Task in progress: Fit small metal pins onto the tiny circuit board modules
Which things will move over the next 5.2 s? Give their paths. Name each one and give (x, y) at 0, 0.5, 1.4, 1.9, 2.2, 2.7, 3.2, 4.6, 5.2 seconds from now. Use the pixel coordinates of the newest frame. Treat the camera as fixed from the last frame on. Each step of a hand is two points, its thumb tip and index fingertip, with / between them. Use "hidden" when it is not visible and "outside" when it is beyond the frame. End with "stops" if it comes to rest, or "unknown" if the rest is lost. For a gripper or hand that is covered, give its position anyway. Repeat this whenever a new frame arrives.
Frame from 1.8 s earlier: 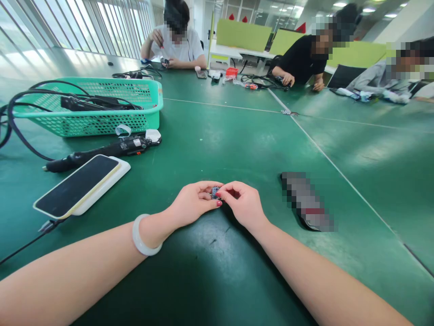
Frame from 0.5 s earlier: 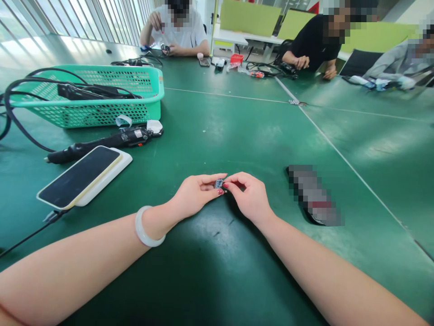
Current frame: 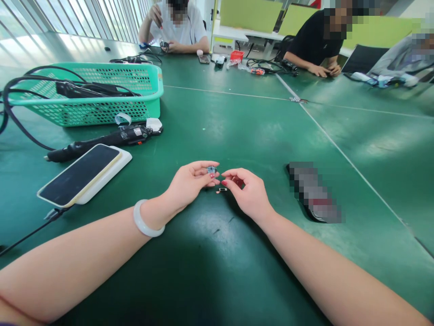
tiny blue-grey circuit module: (212, 170) (209, 170) (221, 185) (206, 166) (205, 165) (212, 173) (213, 176) (214, 179) (211, 171)
left hand: (217, 175)/(219, 166) (211, 170)/(215, 164) (228, 184)/(227, 183) (204, 163)/(203, 163) (207, 166)/(202, 162) (220, 177)/(209, 171) (222, 180)/(209, 176) (224, 183)/(220, 173) (216, 172)/(213, 166)
right hand: (223, 181)/(221, 180) (219, 187)/(218, 192) (227, 181)/(223, 188) (210, 192)/(207, 188) (213, 184)/(210, 186) (223, 179)/(220, 180) (224, 181)/(222, 183) (221, 176)/(215, 176) (225, 188)/(224, 187)

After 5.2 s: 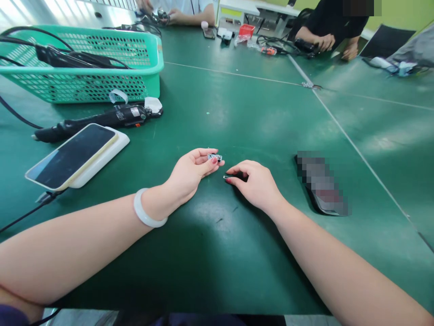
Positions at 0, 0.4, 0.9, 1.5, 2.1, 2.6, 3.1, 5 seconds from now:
tiny blue-grey circuit module: (215, 158) (218, 163) (219, 162) (219, 165) (224, 174) (223, 174) (224, 172) hidden
U-shaped metal pin clip: (226, 177) (226, 177) (229, 186) (230, 181) (230, 175) hidden hidden (114, 200)
left hand: (220, 159)/(216, 153) (226, 168)/(219, 157) (226, 166)/(220, 157) (226, 170)/(220, 160) (230, 181)/(225, 171) (229, 182)/(225, 172) (229, 179)/(225, 168) unknown
right hand: (228, 176)/(227, 176) (237, 173)/(226, 178) (231, 186)/(227, 188) (238, 178)/(234, 182) (236, 170)/(232, 177) (234, 170)/(228, 178) (235, 170)/(228, 171) (234, 167)/(228, 168)

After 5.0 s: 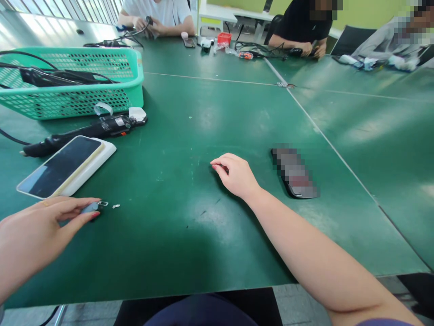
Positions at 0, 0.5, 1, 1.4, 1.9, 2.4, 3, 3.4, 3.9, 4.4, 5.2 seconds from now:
tiny blue-grey circuit module: hidden (161, 189) (187, 157) (196, 163) (202, 169) (202, 169) (204, 169) (205, 169) (202, 166) (205, 168) (194, 161)
U-shaped metal pin clip: (104, 204) (161, 185) (204, 172) (205, 171) (208, 169) (204, 171) (208, 170) (208, 169) (205, 171) stops
right hand: (214, 165)/(210, 166) (213, 167)/(208, 169) (209, 174)/(204, 169) (212, 172)/(208, 175) (207, 169)/(211, 171) (208, 170)/(205, 171) (212, 166)/(211, 169) (212, 166)/(214, 173) (212, 169)/(208, 171) (213, 167)/(209, 170) (211, 170)/(209, 168)

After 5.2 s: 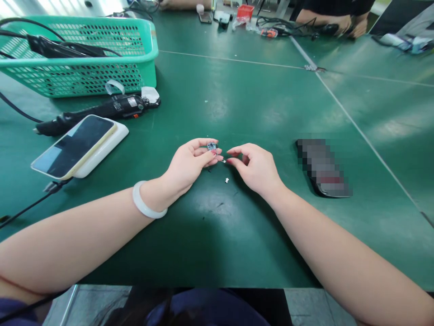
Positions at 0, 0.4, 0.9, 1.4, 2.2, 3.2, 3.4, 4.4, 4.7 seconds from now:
tiny blue-grey circuit module: (212, 147) (210, 145) (213, 149) (211, 146) (214, 153) (225, 160) (225, 162) (227, 163) (211, 144)
left hand: (219, 150)/(218, 143) (214, 145)/(215, 137) (218, 150)/(213, 144) (218, 151)/(208, 143) (224, 161)/(213, 151) (232, 157)/(233, 161) (231, 158)/(233, 163) (233, 160)/(233, 163) (211, 143)/(213, 139)
right hand: (229, 158)/(226, 156) (229, 159)/(224, 162) (225, 153)/(222, 158) (224, 154)/(220, 159) (226, 150)/(222, 157) (231, 153)/(228, 162) (229, 155)/(227, 164) (228, 156)/(227, 157) (229, 161)/(228, 163)

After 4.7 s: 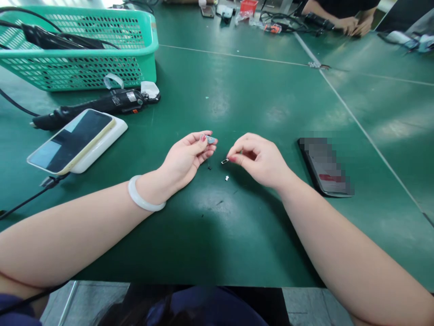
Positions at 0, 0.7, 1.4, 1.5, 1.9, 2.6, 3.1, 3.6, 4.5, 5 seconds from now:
tiny blue-grey circuit module: (211, 140) (221, 155) (221, 154) (220, 152) (220, 154) (211, 141) (218, 150) stops
tiny silver metal contact: (227, 177) (230, 153) hidden hidden hidden hidden hidden hidden hidden hidden
left hand: (211, 139)/(213, 135) (229, 162)/(219, 151) (230, 160)/(220, 152) (230, 157)/(219, 149) (228, 153)/(221, 151) (215, 144)/(208, 139) (228, 154)/(216, 148) (229, 154)/(217, 144) (229, 155)/(215, 146) (226, 153)/(214, 146)
right hand: (229, 159)/(228, 161) (232, 151)/(231, 156) (229, 146)/(224, 146) (231, 147)/(225, 146) (229, 153)/(221, 154) (216, 163)/(213, 166) (230, 147)/(225, 152) (225, 153)/(225, 154) (230, 150)/(229, 150) (232, 150)/(231, 148)

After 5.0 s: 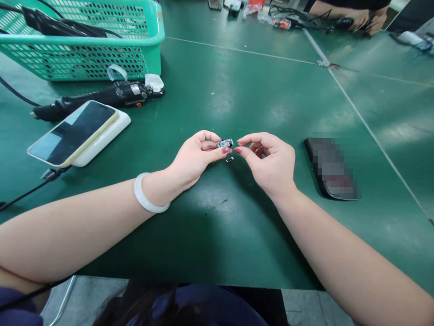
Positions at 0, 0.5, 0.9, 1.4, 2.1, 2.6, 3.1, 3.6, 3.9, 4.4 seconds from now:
tiny blue-grey circuit module: (225, 144) (226, 147) (226, 147) (226, 145) (226, 144) (224, 147) (222, 149) (223, 149) (223, 150) (225, 154)
U-shaped metal pin clip: (230, 159) (230, 159) (230, 159) (230, 159) (229, 159) (229, 158) (236, 154) (236, 154) (238, 152) (230, 153)
left hand: (232, 150)/(219, 142) (235, 153)/(221, 145) (236, 152)/(222, 144) (236, 151)/(231, 140) (232, 149)/(231, 138) (227, 152)/(229, 143) (223, 154)/(228, 146) (225, 154)/(228, 146) (225, 155)/(228, 147) (229, 161)/(230, 151)
right hand: (238, 147)/(238, 145) (236, 147)/(232, 143) (237, 147)/(231, 145) (239, 148)/(233, 144) (231, 159)/(228, 161) (234, 160)/(228, 164) (238, 157)/(238, 155) (243, 154)/(239, 158) (246, 149)/(241, 156) (237, 150)/(230, 158)

